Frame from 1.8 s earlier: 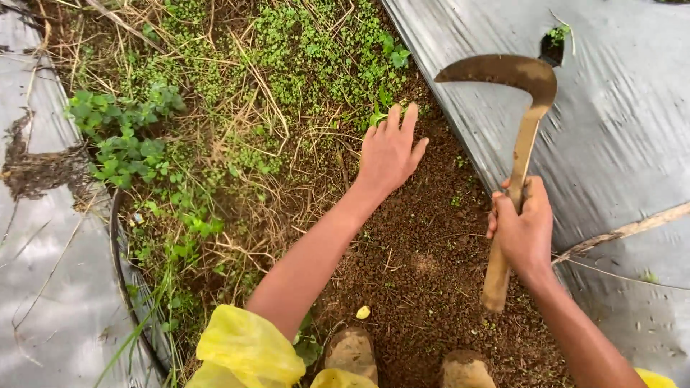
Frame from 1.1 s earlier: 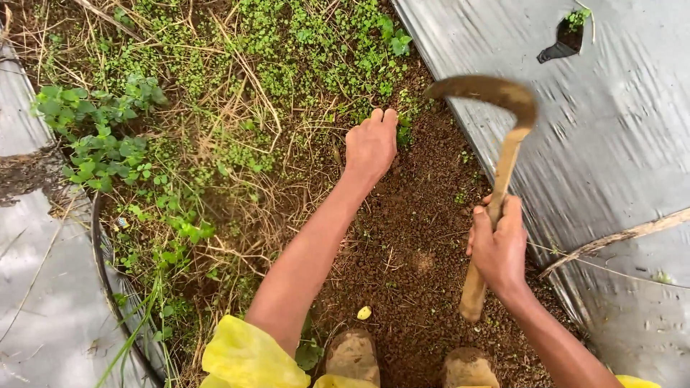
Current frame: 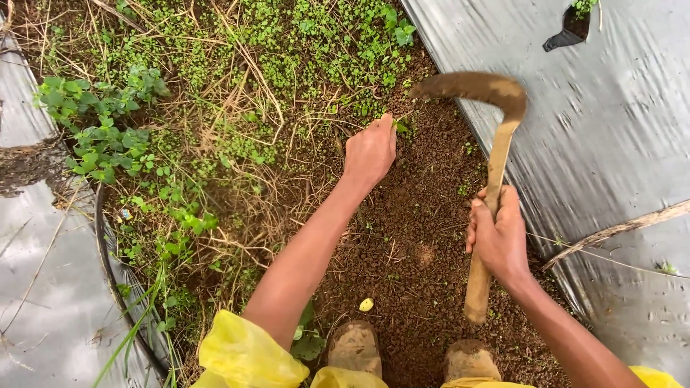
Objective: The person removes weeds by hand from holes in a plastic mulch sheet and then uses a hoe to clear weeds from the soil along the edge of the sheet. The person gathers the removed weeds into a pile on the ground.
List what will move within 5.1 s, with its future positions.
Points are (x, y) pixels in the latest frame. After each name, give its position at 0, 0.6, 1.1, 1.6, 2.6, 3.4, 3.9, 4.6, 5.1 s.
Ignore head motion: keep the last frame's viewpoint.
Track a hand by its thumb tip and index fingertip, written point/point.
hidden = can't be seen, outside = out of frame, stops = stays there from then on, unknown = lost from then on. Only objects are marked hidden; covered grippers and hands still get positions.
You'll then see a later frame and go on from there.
sickle with wooden handle: (498, 160) (469, 210) (491, 199) (482, 124) (451, 182) (476, 164) (459, 166) (435, 166) (432, 200)
small broad-leaved weed: (401, 126) (393, 150) (387, 152) (355, 202) stops
left hand: (393, 129)/(389, 138) (390, 155)/(386, 160) (392, 155)/(378, 134) (364, 111)/(365, 108) (366, 135)/(369, 137) (371, 155)/(369, 151) (357, 158)/(348, 138) (345, 176)/(342, 173) (352, 176)/(348, 163)
right hand: (477, 207)/(475, 199) (465, 250)/(461, 243) (475, 239)/(473, 230) (462, 175)/(460, 165) (448, 208)/(443, 203) (459, 206)/(457, 197) (447, 206)/(445, 196) (431, 197)/(428, 189) (432, 231)/(428, 224)

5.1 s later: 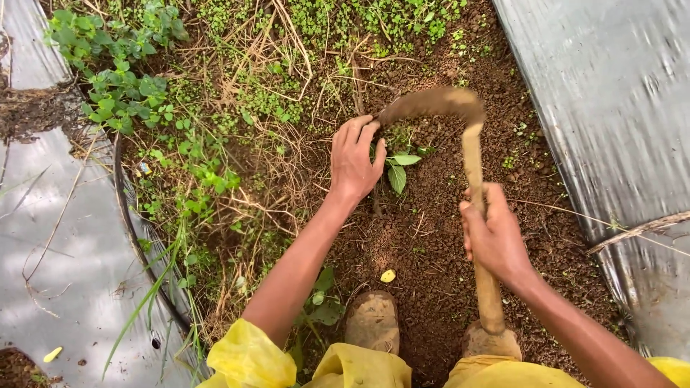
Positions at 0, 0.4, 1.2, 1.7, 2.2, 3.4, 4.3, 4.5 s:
sickle with wooden handle: (473, 172) (456, 200) (531, 167) (508, 168) (539, 130) (502, 49) (396, 110) (359, 141)
small broad-leaved weed: (399, 168) (399, 168) (381, 188) (312, 361) stops
short brown stick: (360, 106) (360, 106) (360, 106) (360, 106) (327, 177) (311, 252) (310, 351) (309, 365)
clump of dry grass and weeds: hidden hidden hidden (289, 174) (289, 174) (255, 212) outside outside
left hand: (382, 141)/(379, 127) (414, 162)/(413, 136) (389, 162)/(393, 161) (367, 133)/(350, 105) (341, 185)/(353, 155) (307, 237)/(317, 230) (297, 340)/(303, 328) (304, 346)/(307, 330)
right hand: (470, 205)/(466, 198) (455, 232)/(451, 225) (515, 206)/(514, 192) (500, 204)/(499, 186) (525, 174)/(525, 158) (497, 69)/(494, 57) (417, 141)/(408, 133) (388, 168)/(376, 163)

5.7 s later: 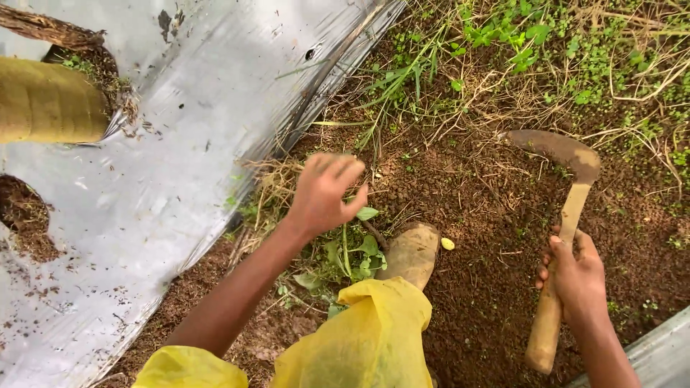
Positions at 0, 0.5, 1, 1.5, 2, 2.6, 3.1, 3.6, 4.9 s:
sickle with wooden handle: (570, 218) (575, 212) (587, 208) (557, 201) (596, 159) (475, 184) (470, 186) (549, 170) (501, 161)
long dark dry stalk: (329, 67) (338, 57) (385, 59) (419, 63) (419, 71) (440, 87) (448, 86) (450, 97) (428, 102)
clump of dry grass and weeds: (278, 181) (287, 200) stops
left hand: (364, 181)/(365, 167) (313, 99)/(310, 89) (348, 111)/(328, 84) (377, 102)/(378, 109) (373, 110)/(370, 122) (372, 132)/(369, 137) (368, 128)/(366, 141) (374, 132)/(370, 134) (366, 122)/(354, 128)
right hand: (555, 240)/(553, 232) (554, 240)/(559, 227) (557, 241)/(566, 228) (525, 236)/(535, 221) (500, 194)/(510, 176) (474, 219)/(475, 213) (468, 227)/(469, 222) (505, 209)/(507, 208) (479, 202)/(476, 194)

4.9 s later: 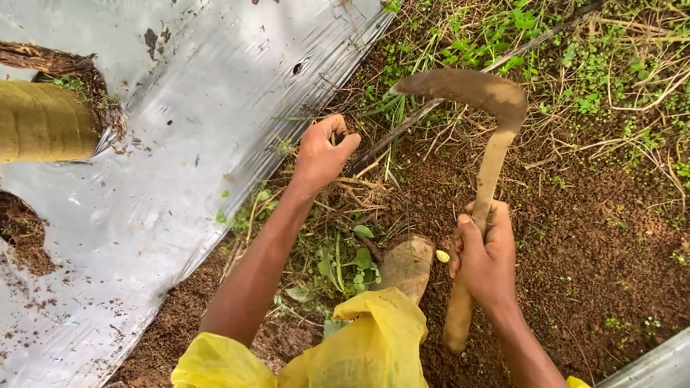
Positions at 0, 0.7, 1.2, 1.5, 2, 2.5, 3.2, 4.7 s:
sickle with wooden handle: (489, 178) (524, 200) (544, 212) (545, 214) (528, 222) (614, 214) (548, 213) (507, 221)
long dark dry stalk: (420, 113) (420, 113) (411, 125) (432, 153) (446, 155) (509, 99) (534, 108) (474, 129)
left hand: (353, 137)/(341, 144) (337, 155)/(324, 164) (360, 196)/(346, 165) (344, 213)/(332, 184) (381, 188)/(381, 180) (444, 124)/(451, 116) (455, 126)/(454, 120) (446, 129)/(440, 139)
right hand: (467, 220)/(465, 211) (503, 237)/(505, 234) (520, 251)/(523, 246) (520, 253)/(525, 248) (510, 260)/(512, 253) (556, 255)/(564, 250) (521, 253)/(528, 238) (498, 259)/(494, 255)

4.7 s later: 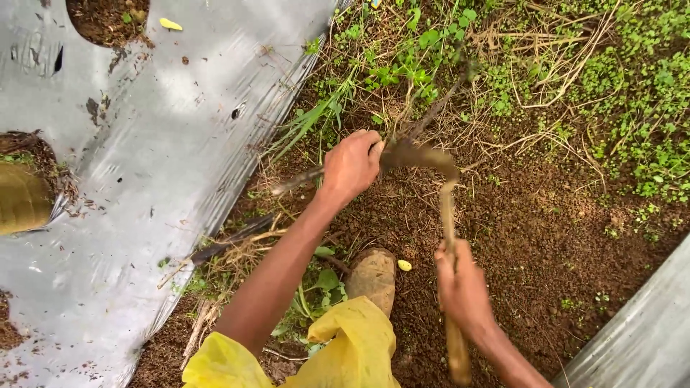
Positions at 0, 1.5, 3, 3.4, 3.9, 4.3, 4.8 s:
sickle with wooden handle: (447, 221) (546, 196) (540, 201) (536, 195) stops
long dark dry stalk: (399, 143) (417, 131) (268, 241) stops
left hand: (379, 145)/(376, 155) (411, 139)/(418, 129) (273, 212)/(262, 198) (281, 197)/(292, 181) (271, 240)/(277, 238) (269, 206)/(261, 186) (274, 226)/(270, 231)
right hand: (445, 258)/(441, 255) (525, 230)/(519, 220) (520, 227)/(521, 224) (517, 227)/(517, 225) stops

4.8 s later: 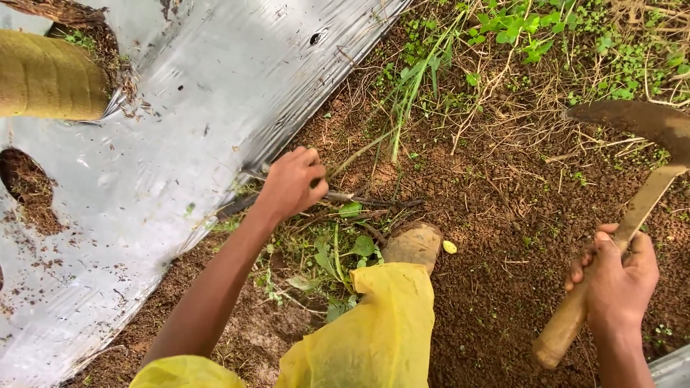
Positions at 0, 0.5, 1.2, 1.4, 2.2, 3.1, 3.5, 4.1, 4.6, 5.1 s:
sickle with wooden handle: (643, 205) (643, 202) (661, 203) (677, 208) outside (570, 195) (594, 169) (550, 174) (561, 166) (571, 169)
left hand: (326, 177)/(320, 181) (340, 143)/(346, 129) (339, 184)/(335, 166) (433, 187)/(435, 174) (546, 106)/(547, 103) (483, 121)/(494, 126) (474, 102)/(488, 100) (459, 115)/(453, 110) (452, 122)/(453, 111) (447, 131)/(447, 121)
right hand: (603, 235)/(604, 232) (601, 237)/(601, 232) (607, 233)/(616, 231) (617, 237)/(626, 232) (627, 205)/(624, 205) (548, 214)/(539, 216) (555, 192)/(543, 195) (531, 193)/(522, 200) (541, 194)/(530, 196) (539, 199)/(529, 200)

